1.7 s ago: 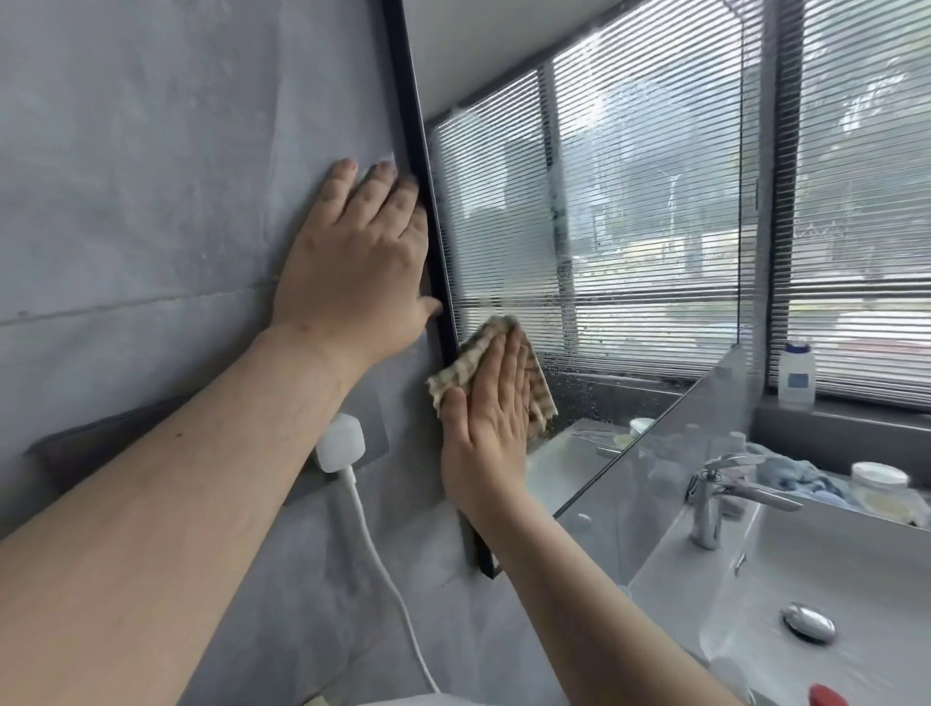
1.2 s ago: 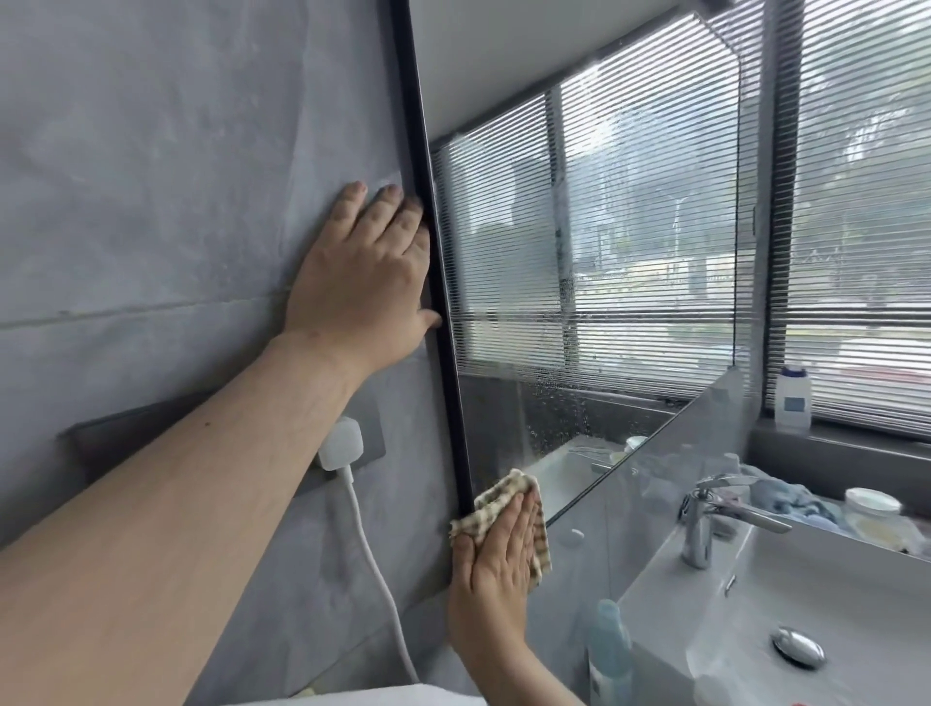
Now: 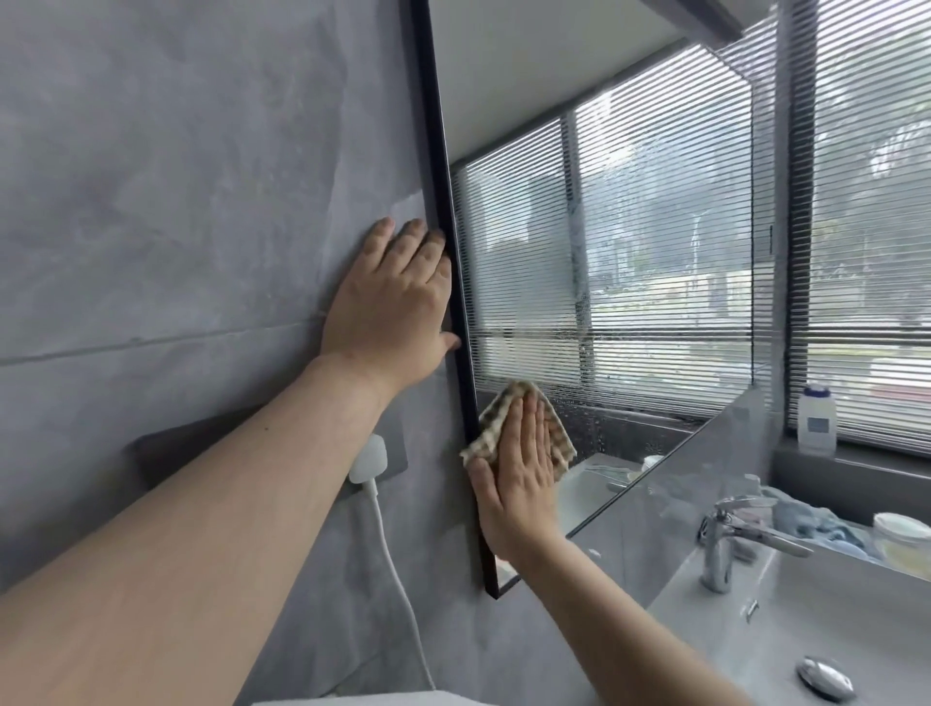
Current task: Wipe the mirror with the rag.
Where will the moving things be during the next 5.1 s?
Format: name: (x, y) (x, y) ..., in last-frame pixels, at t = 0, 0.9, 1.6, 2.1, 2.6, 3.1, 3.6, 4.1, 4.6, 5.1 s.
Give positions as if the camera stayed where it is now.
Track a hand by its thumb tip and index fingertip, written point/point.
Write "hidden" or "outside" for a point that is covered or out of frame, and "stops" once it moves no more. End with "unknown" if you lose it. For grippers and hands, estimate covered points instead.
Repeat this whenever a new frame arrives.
checkered beige and brown rag: (519, 431) (524, 487) (529, 538) (526, 488) (502, 297) (486, 237) (485, 186) (515, 217) (515, 229) (515, 154)
left hand: (460, 333)/(441, 242) (461, 335)/(438, 249) (457, 336)/(437, 246) (458, 337)/(436, 247) (425, 280)/(424, 274) (415, 189)/(390, 102) (399, 149)/(387, 105) (422, 139)/(403, 60) (435, 140)/(410, 52) (438, 132)/(412, 45)
right hand: (476, 451)/(522, 395) (497, 516)/(508, 461) (488, 572)/(535, 511) (476, 506)/(528, 453) (464, 317)/(494, 257) (465, 230)/(497, 177) (459, 183)/(480, 121) (494, 215)/(511, 158) (494, 223)/(509, 169) (494, 161)/(486, 113)

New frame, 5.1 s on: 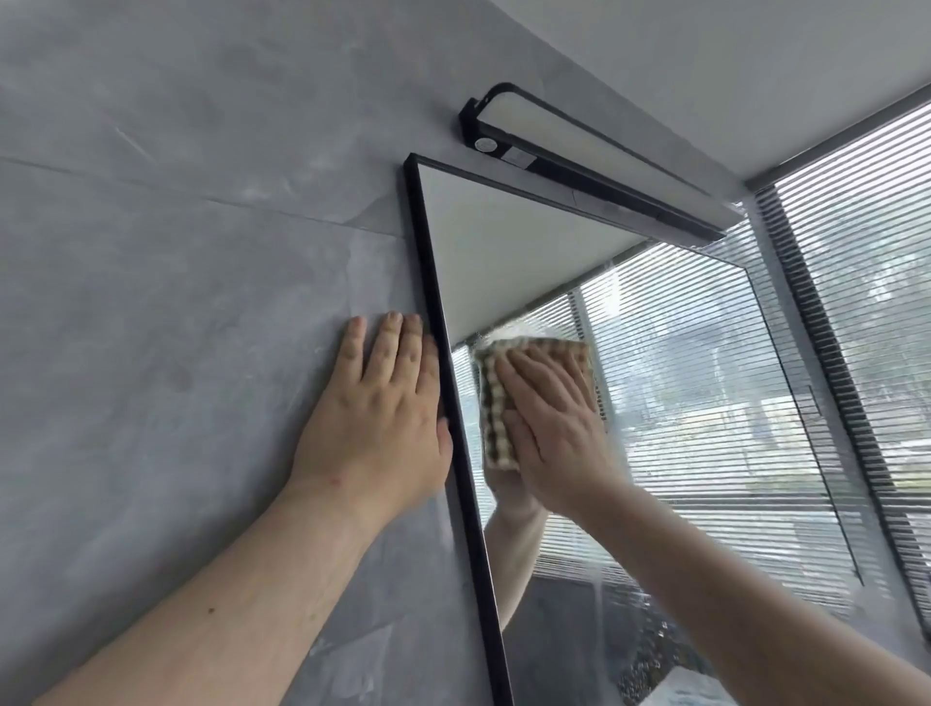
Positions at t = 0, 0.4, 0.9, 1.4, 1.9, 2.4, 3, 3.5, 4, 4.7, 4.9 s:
checkered beige and brown rag: (534, 397) (510, 401) (551, 291) (570, 301) (518, 247) (531, 416) (597, 359) (492, 383) (465, 220) (482, 215) (549, 225)
left hand: (450, 404)/(423, 320) (434, 425)/(399, 367) (458, 400)/(437, 300) (468, 401)/(425, 283) (466, 398)/(421, 286) (468, 395)/(433, 273) (470, 397)/(434, 273) (468, 400)/(430, 289) (467, 400)/(426, 272) (466, 370)/(429, 225) (461, 373)/(428, 232)
right hand: (512, 408)/(499, 360) (480, 413)/(466, 361) (524, 288)/(527, 249) (543, 295)/(566, 261) (491, 239)/(507, 197) (511, 433)/(518, 363) (574, 350)/(593, 317) (466, 407)/(463, 335) (437, 216)/(442, 170) (467, 222)/(463, 178) (538, 237)/(541, 211)

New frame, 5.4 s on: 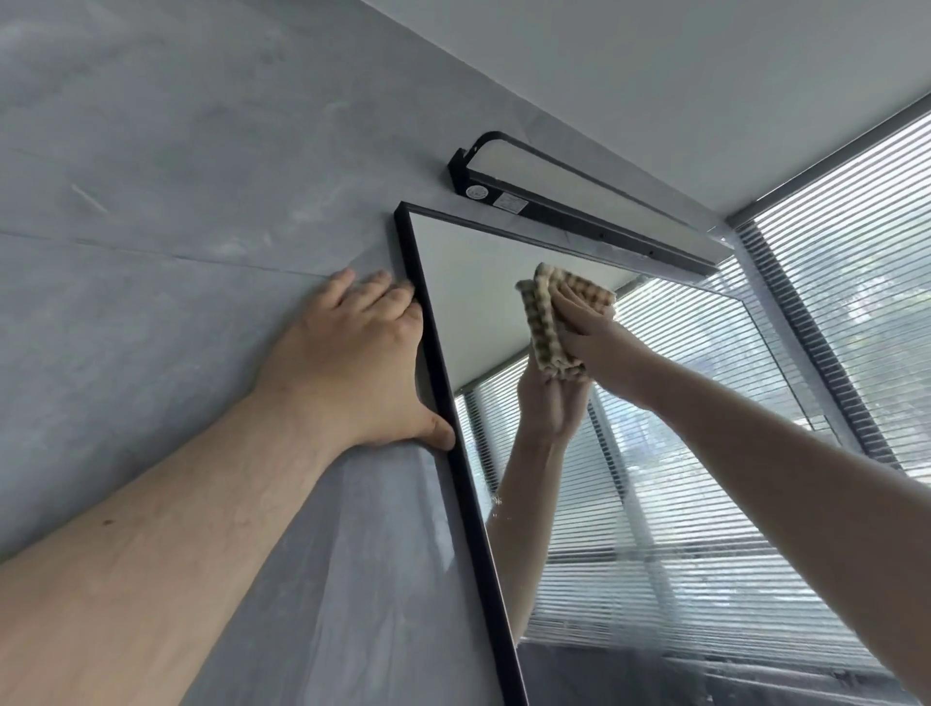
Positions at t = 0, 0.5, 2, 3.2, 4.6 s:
checkered beige and brown rag: (567, 316) (525, 482) (521, 487) (570, 572) outside
left hand: (472, 436)/(424, 288) (472, 439)/(421, 293) (467, 468)/(431, 360) (475, 521)/(427, 399) (534, 668)/(451, 472)
right hand: (548, 335)/(532, 288) (527, 525)/(483, 446) (518, 492)/(544, 434) (539, 604)/(538, 508) outside

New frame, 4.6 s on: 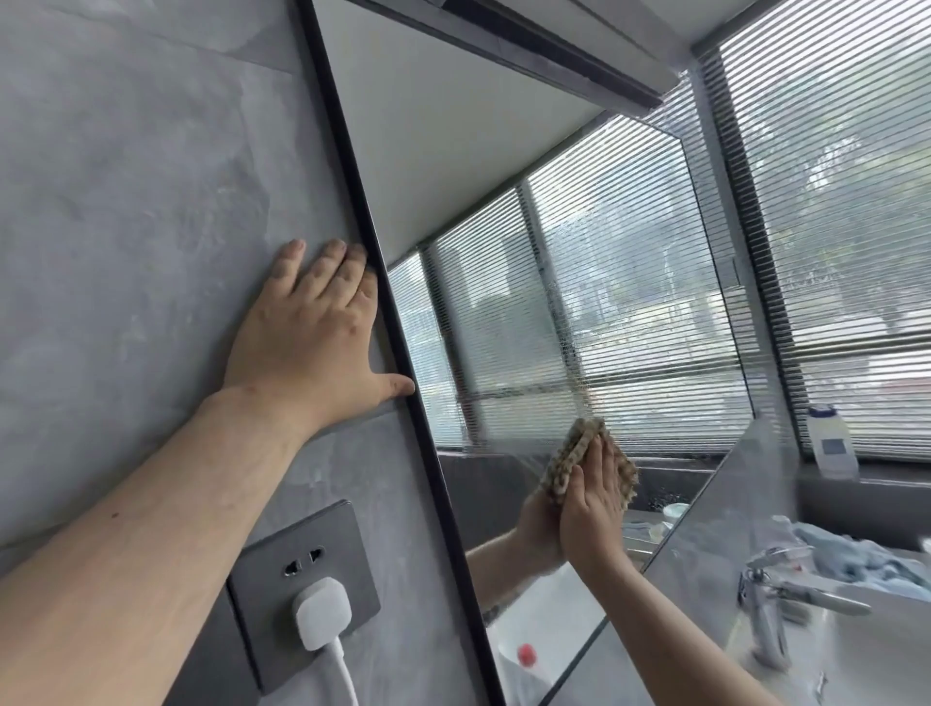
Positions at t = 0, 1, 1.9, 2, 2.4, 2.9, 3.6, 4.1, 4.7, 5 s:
checkered beige and brown rag: (592, 463) (597, 532) (615, 528) (600, 504) (591, 503) (621, 543) (586, 593) (583, 588) (539, 521) (516, 593)
left hand: (426, 376)/(365, 252) (438, 415)/(371, 283) stops
right hand: (578, 464)/(598, 436) (585, 526)/(613, 501) (606, 517)/(615, 487) (595, 500)/(603, 463) (580, 513)/(592, 471) (613, 541)/(638, 519) (572, 603)/(601, 558) (571, 590)/(597, 557) (518, 552)/(531, 488) (503, 628)/(495, 558)

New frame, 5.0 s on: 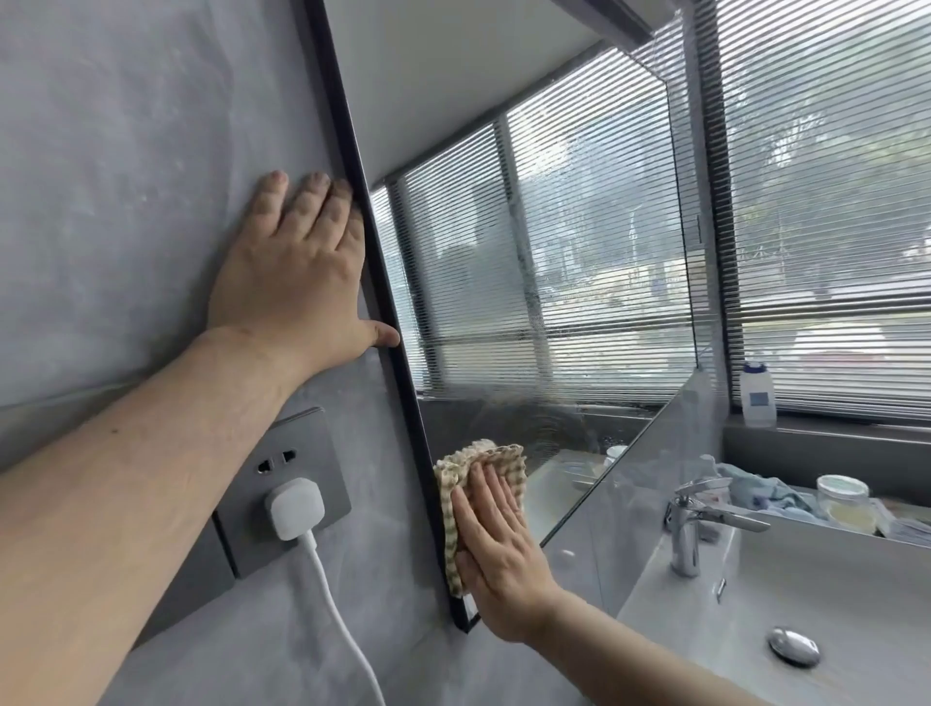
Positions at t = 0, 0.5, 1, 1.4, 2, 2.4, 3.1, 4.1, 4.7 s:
checkered beige and brown rag: (477, 502) (446, 391) (495, 575) (452, 400) (573, 465) (483, 372) (533, 498) (476, 504) (486, 472)
right hand: (463, 532)/(459, 471) (422, 418)/(429, 356) (466, 610)/(489, 545) (414, 431)/(440, 365) (560, 455)/(586, 438) (456, 389)/(483, 339) (516, 494)/(547, 467) (491, 490)/(488, 473) (501, 448)/(501, 441)

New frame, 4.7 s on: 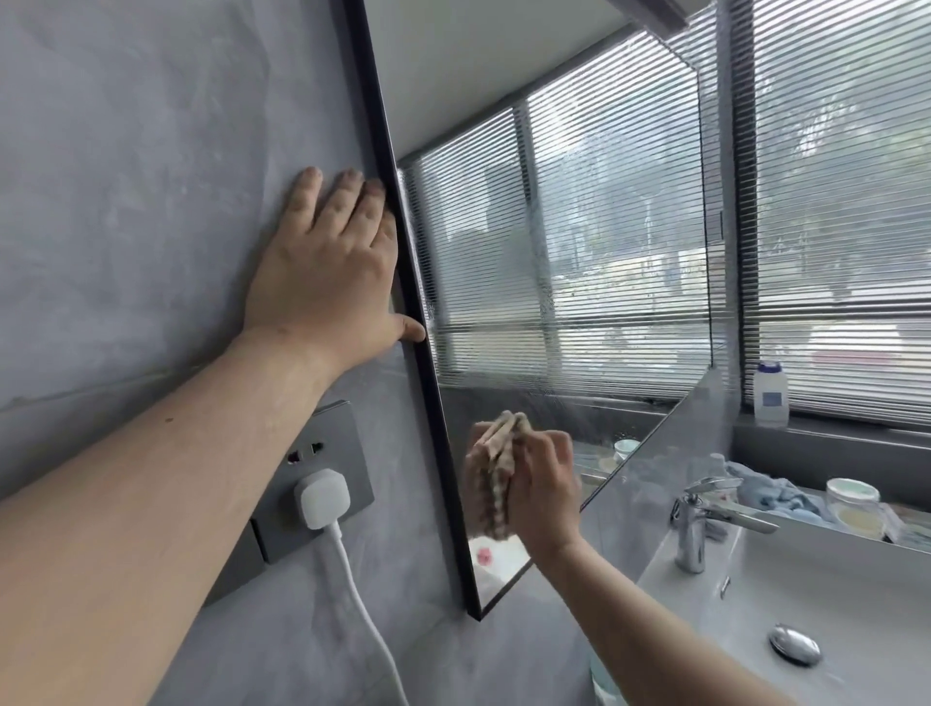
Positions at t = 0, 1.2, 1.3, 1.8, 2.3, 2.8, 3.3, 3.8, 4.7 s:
checkered beige and brown rag: (502, 466) (453, 368) (453, 375) (468, 407) (563, 386) (542, 415) (596, 427) (472, 336) (439, 225)
left hand: (429, 329)/(374, 198) (426, 329)/(372, 200) (427, 329)/(372, 199) (426, 327)/(371, 200) (429, 324)/(375, 194) (429, 324)/(369, 198) (428, 325)/(369, 199) (423, 328)/(367, 205) (413, 338)/(364, 221)
right hand: (518, 443)/(517, 436) (468, 346)/(462, 317) (471, 351)/(464, 331) (479, 384)/(476, 372) (575, 375)/(570, 374) (545, 407)/(544, 395) (615, 416)/(607, 422) (483, 328)/(478, 315) (449, 226)/(439, 197)

